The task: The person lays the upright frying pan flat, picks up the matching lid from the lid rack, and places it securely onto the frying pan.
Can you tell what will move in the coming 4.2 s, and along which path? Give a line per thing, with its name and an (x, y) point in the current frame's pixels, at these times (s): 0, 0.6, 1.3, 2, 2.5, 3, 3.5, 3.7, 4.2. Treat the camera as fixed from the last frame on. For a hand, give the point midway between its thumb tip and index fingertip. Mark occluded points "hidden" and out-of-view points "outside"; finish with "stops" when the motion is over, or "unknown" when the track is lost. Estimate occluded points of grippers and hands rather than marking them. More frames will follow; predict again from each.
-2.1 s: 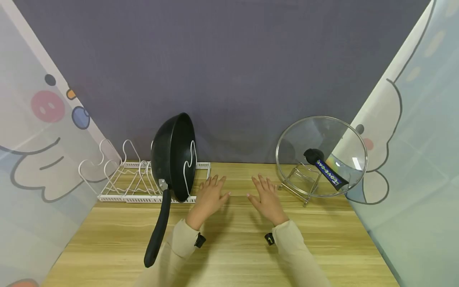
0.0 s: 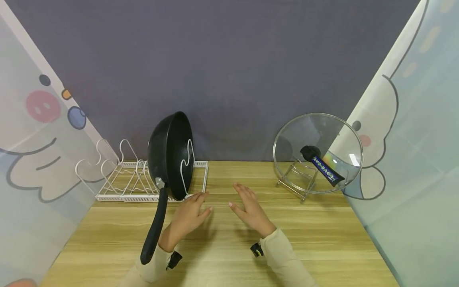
left hand: (208, 204) (200, 207) (188, 211) (172, 214) (161, 209) (156, 199) (155, 194) stops
right hand: (230, 197) (228, 198) (225, 200) (222, 201) (218, 202) (212, 205) (200, 210) (195, 212) (183, 218)

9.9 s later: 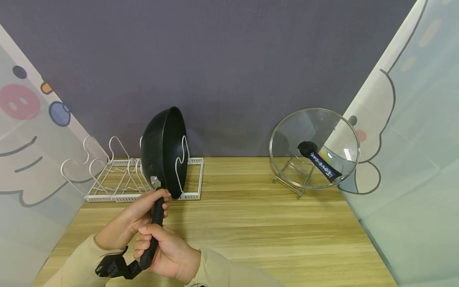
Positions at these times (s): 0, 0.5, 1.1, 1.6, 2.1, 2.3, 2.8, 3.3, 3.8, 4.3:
black frying pan: (164, 155) (164, 156) (163, 156) (164, 155) (163, 154) (162, 154) (162, 152) (160, 149) stops
right hand: (137, 237) (140, 240) (139, 240) (139, 242) (141, 243) (140, 244) (140, 246) (140, 246) (141, 248) (141, 250)

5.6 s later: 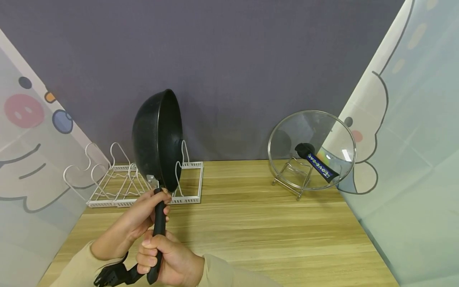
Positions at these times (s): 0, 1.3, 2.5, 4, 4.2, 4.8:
black frying pan: (158, 144) (157, 141) (154, 133) (151, 126) (150, 124) (152, 121)

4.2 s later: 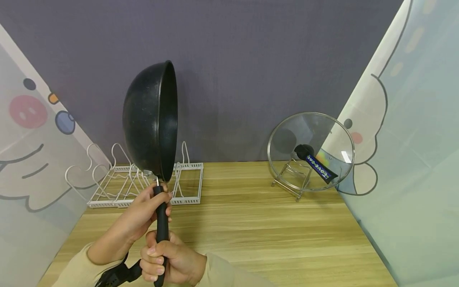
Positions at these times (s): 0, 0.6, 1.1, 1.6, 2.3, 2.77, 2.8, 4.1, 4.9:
black frying pan: (152, 124) (153, 121) (156, 119) (160, 118) (170, 118) (174, 119) (174, 120) (187, 126) (194, 132)
left hand: (166, 197) (168, 196) (171, 195) (175, 194) (186, 194) (191, 195) (192, 195) (205, 195) (212, 197)
right hand: (146, 257) (148, 256) (152, 255) (158, 253) (170, 253) (176, 251) (176, 251) (192, 250) (202, 252)

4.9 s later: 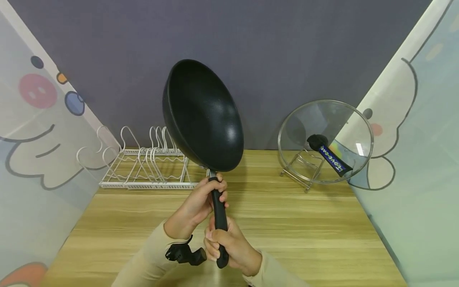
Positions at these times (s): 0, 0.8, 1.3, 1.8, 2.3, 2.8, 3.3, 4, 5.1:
black frying pan: (204, 118) (212, 124) (216, 130) (220, 133) (223, 138) (227, 140) (228, 140) (232, 142) (236, 145)
left hand: (221, 186) (227, 187) (230, 189) (232, 191) (234, 191) (236, 193) (237, 193) (240, 194) (240, 199)
right hand: (209, 240) (215, 241) (217, 244) (220, 245) (222, 247) (221, 245) (221, 244) (221, 244) (218, 251)

